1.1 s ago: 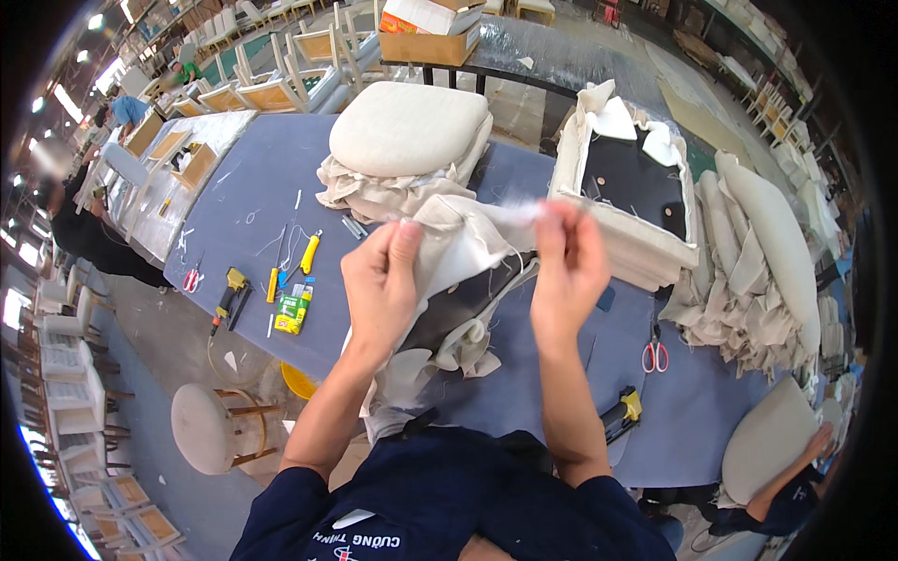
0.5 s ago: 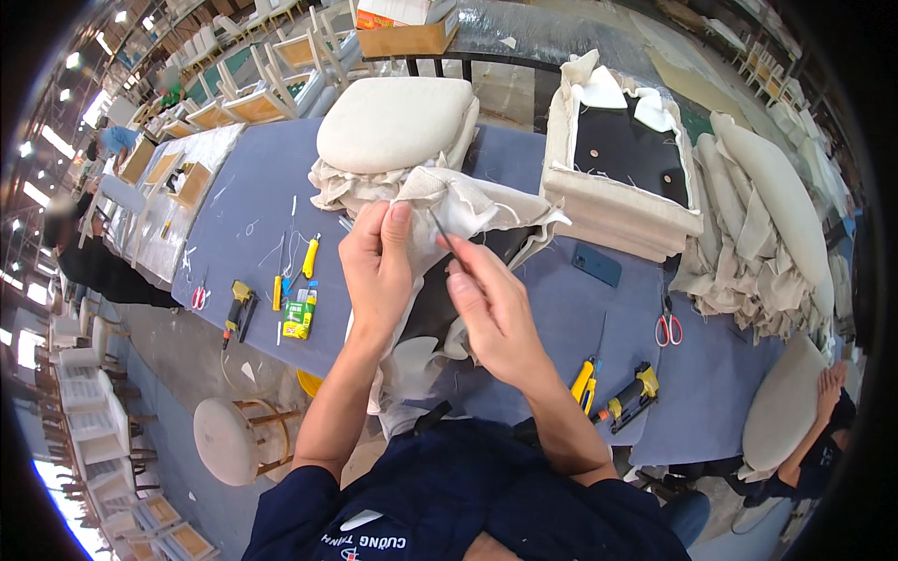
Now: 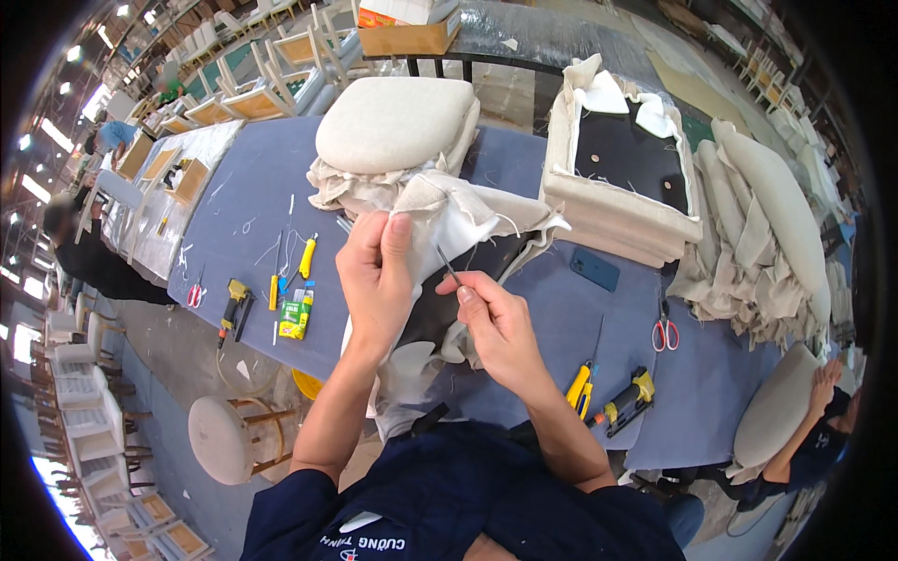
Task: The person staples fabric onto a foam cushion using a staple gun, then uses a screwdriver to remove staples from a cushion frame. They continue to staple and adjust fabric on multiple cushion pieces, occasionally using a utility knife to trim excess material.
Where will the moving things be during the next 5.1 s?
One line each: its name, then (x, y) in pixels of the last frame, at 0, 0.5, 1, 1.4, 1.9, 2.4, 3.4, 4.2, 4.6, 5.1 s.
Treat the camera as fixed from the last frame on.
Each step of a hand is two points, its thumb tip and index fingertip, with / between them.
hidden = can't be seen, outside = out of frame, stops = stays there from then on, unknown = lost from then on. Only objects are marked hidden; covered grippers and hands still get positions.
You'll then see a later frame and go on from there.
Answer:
beige fabric-covered seat cushion: (442, 273) (477, 309) (516, 332) (516, 333) (517, 335) (524, 331) (527, 339) (529, 333) (521, 326) (505, 338)
tuft of white stuffing: hidden hidden (591, 288) (586, 307) (584, 316) (580, 310) (582, 305) (552, 289) (534, 265) hidden
left hand: (402, 216)/(397, 244) (504, 303)/(521, 223) (558, 390)/(610, 328) (549, 404)/(601, 354) (546, 410)/(598, 363) (543, 401)/(593, 359) (556, 338)/(591, 353) (537, 345)/(561, 341) (521, 357)/(549, 318) (424, 316)/(415, 321)
right hand: (462, 289)/(446, 289) (545, 337)/(529, 337) (588, 404)/(575, 398) (585, 430)/(572, 425) (582, 428)/(565, 427) (578, 422)/(564, 426) (577, 428)/(573, 424) (566, 417)/(558, 413) (537, 401)/(525, 401) (646, 335)/(625, 318)

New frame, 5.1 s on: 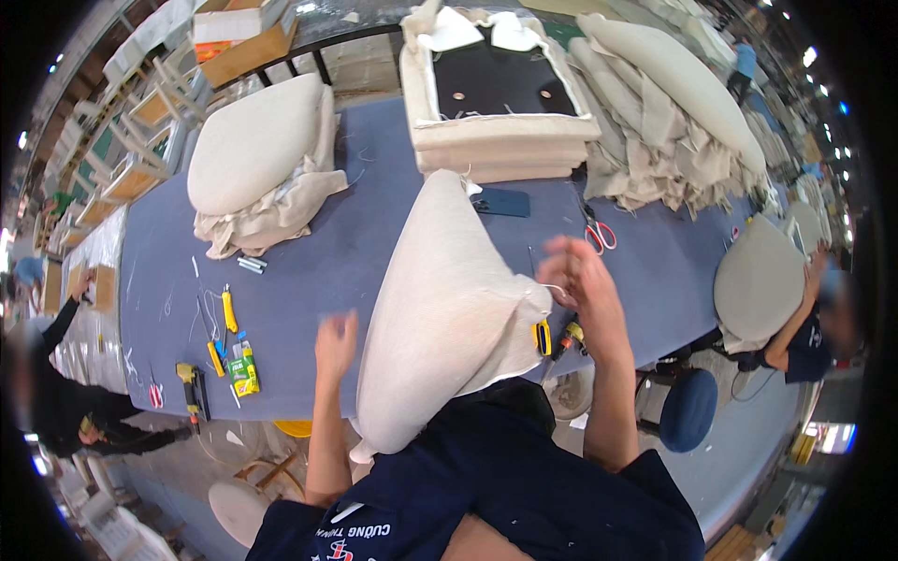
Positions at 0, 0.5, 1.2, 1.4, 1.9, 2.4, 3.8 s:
beige fabric-covered seat cushion: (438, 309) (379, 315) (374, 315) (375, 311) (372, 315) (386, 290) (420, 253)
thin metal upholstery needle: hidden hidden (476, 347) (484, 333) (493, 302) hidden (388, 151)
left hand: (350, 321)/(347, 329) (302, 391)/(312, 399) (423, 325)/(427, 294) (423, 331)/(429, 296) (338, 369)/(320, 342) (356, 274)/(348, 268) (282, 176)/(292, 164)
right hand: (567, 262)/(539, 250) (513, 272)/(508, 267) (471, 322)/(461, 325) (482, 299)/(475, 304) (489, 265)/(478, 262) (434, 261)/(423, 242) (368, 151)/(370, 138)

